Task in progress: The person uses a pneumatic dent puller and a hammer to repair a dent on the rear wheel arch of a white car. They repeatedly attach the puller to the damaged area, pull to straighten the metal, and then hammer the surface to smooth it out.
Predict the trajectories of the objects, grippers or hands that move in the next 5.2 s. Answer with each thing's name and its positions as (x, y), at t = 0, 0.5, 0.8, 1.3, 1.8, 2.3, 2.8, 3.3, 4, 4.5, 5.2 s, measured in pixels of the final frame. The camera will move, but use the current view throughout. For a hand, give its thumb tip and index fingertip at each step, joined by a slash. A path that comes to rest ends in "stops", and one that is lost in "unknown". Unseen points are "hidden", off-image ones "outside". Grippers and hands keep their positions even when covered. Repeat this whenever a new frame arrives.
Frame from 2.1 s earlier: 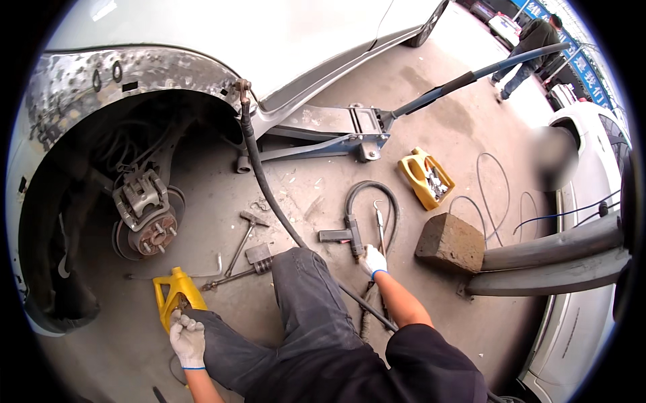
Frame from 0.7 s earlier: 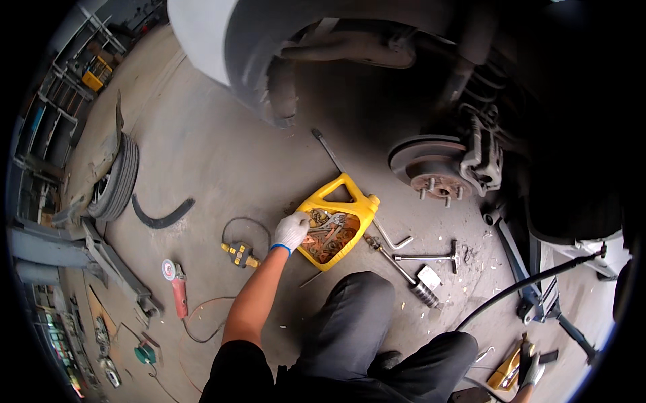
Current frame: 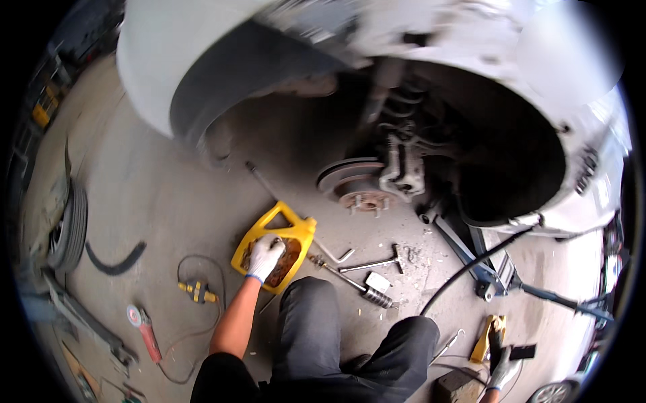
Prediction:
black spot welding gun with brass tip: (505, 352) (498, 344) (510, 347) (541, 357) (524, 360) (522, 363) (544, 344) (566, 292) (574, 270) (584, 277) (578, 287)
small metal pull ring: hidden hidden hidden hidden hidden hidden (572, 284) (576, 231) (566, 162) (571, 168) (578, 178)
left hand: (285, 245)/(285, 243) (459, 298)/(466, 287) (497, 311)/(500, 299) (522, 273)/(526, 274) (531, 249)/(539, 230) (520, 266)/(530, 243) (552, 271)/(562, 257) (567, 180)/(556, 191) (565, 162)/(541, 178) (563, 164)/(549, 168) (567, 170)/(555, 186)
right hand: (504, 349)/(506, 349) (490, 348)/(496, 344) (500, 351)/(507, 347) (515, 375)/(530, 364) (500, 378)/(516, 364) (496, 374)/(514, 367) (524, 357)/(544, 348) (557, 310)/(576, 290) (573, 285)/(586, 263) (585, 286)/(594, 264) (580, 294)/(591, 273)

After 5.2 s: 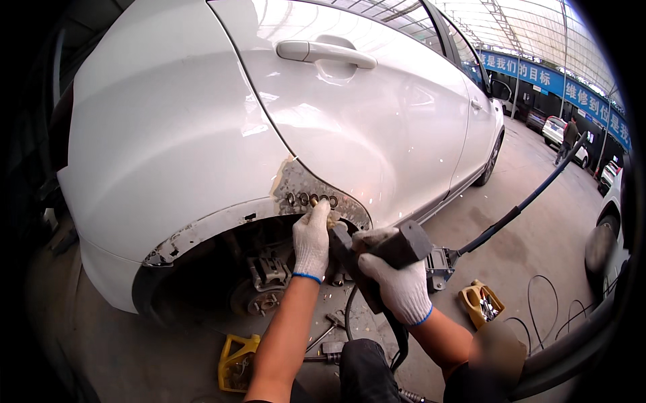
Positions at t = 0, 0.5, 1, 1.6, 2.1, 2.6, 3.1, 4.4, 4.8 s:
black spot welding gun with brass tip: (365, 257) (405, 306) (509, 266) (419, 317) (415, 311) stops
slide hammer dent puller with hook: (412, 395) (412, 395) (412, 395) (412, 395) (412, 395) (412, 395) (412, 395) (412, 395) (420, 373)
left hand: (321, 200)/(332, 212) (326, 263)/(342, 264) (203, 372)/(209, 380) (233, 395)/(234, 397) (245, 382)/(239, 381) (255, 378)/(253, 378) (251, 373)/(250, 374) (250, 385)/(246, 384) (250, 386)/(248, 387)
right hand: (366, 261)/(366, 241) (413, 325)/(415, 304) (516, 273)/(510, 258) (423, 325)/(427, 319) (428, 384)/(423, 390) (447, 358)/(438, 363) (422, 387)/(417, 391) (417, 399)/(418, 398) (427, 388)/(433, 382)

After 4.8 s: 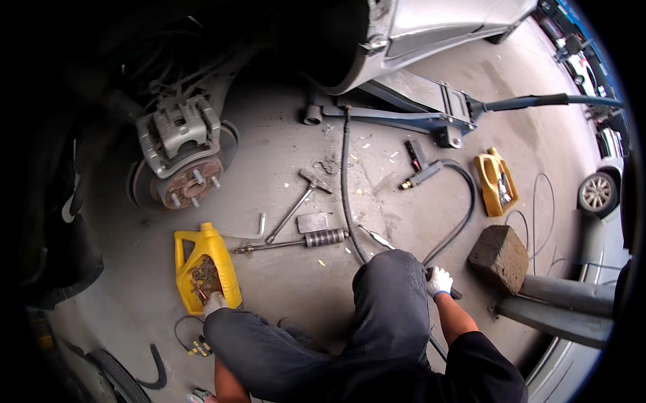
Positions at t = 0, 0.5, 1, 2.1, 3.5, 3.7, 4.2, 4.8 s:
slide hammer dent puller with hook: (429, 272) (442, 264) hidden (470, 228) (450, 244) (449, 247) (447, 278) (553, 166)
left hand: (220, 296)/(219, 296) (227, 300)/(230, 297) (184, 304)/(183, 299) (260, 328)/(258, 328) unknown
right hand: (426, 276)/(433, 270) (434, 275)/(438, 273) (457, 270)/(455, 271) (483, 224)/(490, 212) (423, 241)/(425, 236) (424, 244)/(425, 239) (433, 265)/(436, 264) (564, 250)/(549, 242)

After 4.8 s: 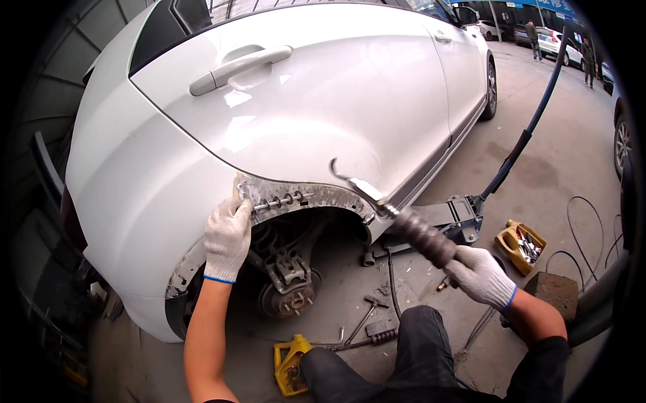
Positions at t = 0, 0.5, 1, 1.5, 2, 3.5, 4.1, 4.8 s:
slide hammer dent puller with hook: (424, 238) (384, 271) (361, 263) (355, 265) (351, 270) (387, 313) (392, 314) (387, 310)
left hand: (245, 217)/(249, 204) (243, 220)/(247, 207) (243, 220)/(248, 208) (244, 223)/(248, 206) (243, 220)/(247, 206) (423, 316)/(435, 320) (425, 313)/(434, 319) (430, 307)/(437, 315)
right hand: (448, 266)/(448, 268) (395, 309)/(398, 315) (378, 281)/(379, 315) (376, 280)/(370, 319) (371, 284)/(371, 323) outside/(518, 402) outside/(515, 399) (519, 395)/(516, 391)

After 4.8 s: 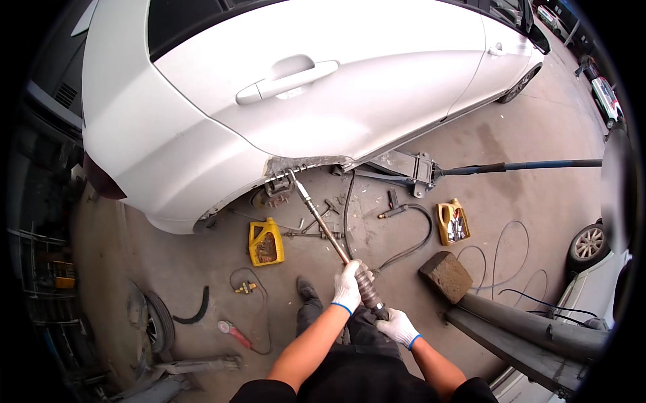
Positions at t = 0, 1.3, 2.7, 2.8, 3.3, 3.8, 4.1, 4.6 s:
slide hammer dent puller with hook: (338, 250) (345, 232) (337, 216) (337, 220) (348, 228) stops
metal body hammer: (326, 212) (326, 212) (338, 205) (336, 206) (316, 176) (306, 180) (306, 174) (302, 169)
left hand: (357, 260)/(359, 264) (354, 233)/(362, 243) (353, 253)/(353, 244) (355, 254)/(354, 246) (362, 246)/(364, 242) (361, 248)/(362, 245) (361, 250)/(358, 251) (362, 251)/(359, 252)
right hand: (377, 323)/(379, 321) (376, 292)/(371, 293) (323, 217)/(325, 216) (326, 214)/(327, 213) (308, 209)/(308, 209) (298, 201)/(296, 198) (291, 195)/(288, 189) (289, 191)/(287, 182)

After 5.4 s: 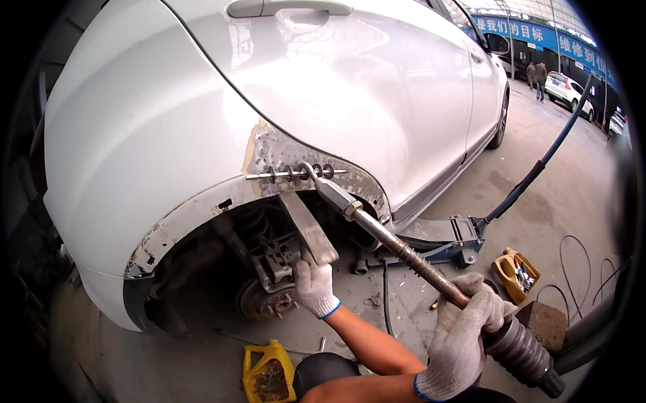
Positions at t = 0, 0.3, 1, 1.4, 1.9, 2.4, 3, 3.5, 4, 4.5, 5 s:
slide hammer dent puller with hook: (431, 275) (431, 276) (429, 275) (430, 274) (431, 273) (429, 270) (422, 262) (423, 265) (424, 264) (425, 265) (429, 272)
metal body hammer: (308, 236) (308, 239) (349, 238) (319, 245) (294, 233) (304, 246) (318, 249) (308, 252) (348, 242) (354, 233) (337, 319)
left hand: (491, 299)/(487, 300) (489, 299)/(487, 300) (484, 297)/(482, 297) (487, 297)/(483, 299) (489, 295)/(487, 298) (483, 296)/(482, 300) (481, 311)/(476, 299) (480, 310)/(475, 299) (482, 313)/(476, 299) (481, 314)/(476, 301) (479, 313)/(476, 309)
right hand: (296, 272)/(295, 252) (295, 258)/(289, 250) (324, 253)/(314, 256) (305, 262)/(299, 261) (292, 265)/(288, 260) (294, 265)/(289, 257) (307, 267)/(303, 270) (295, 263)/(291, 264) (324, 263)/(320, 262) (330, 253)/(323, 257) (329, 333)/(336, 333)

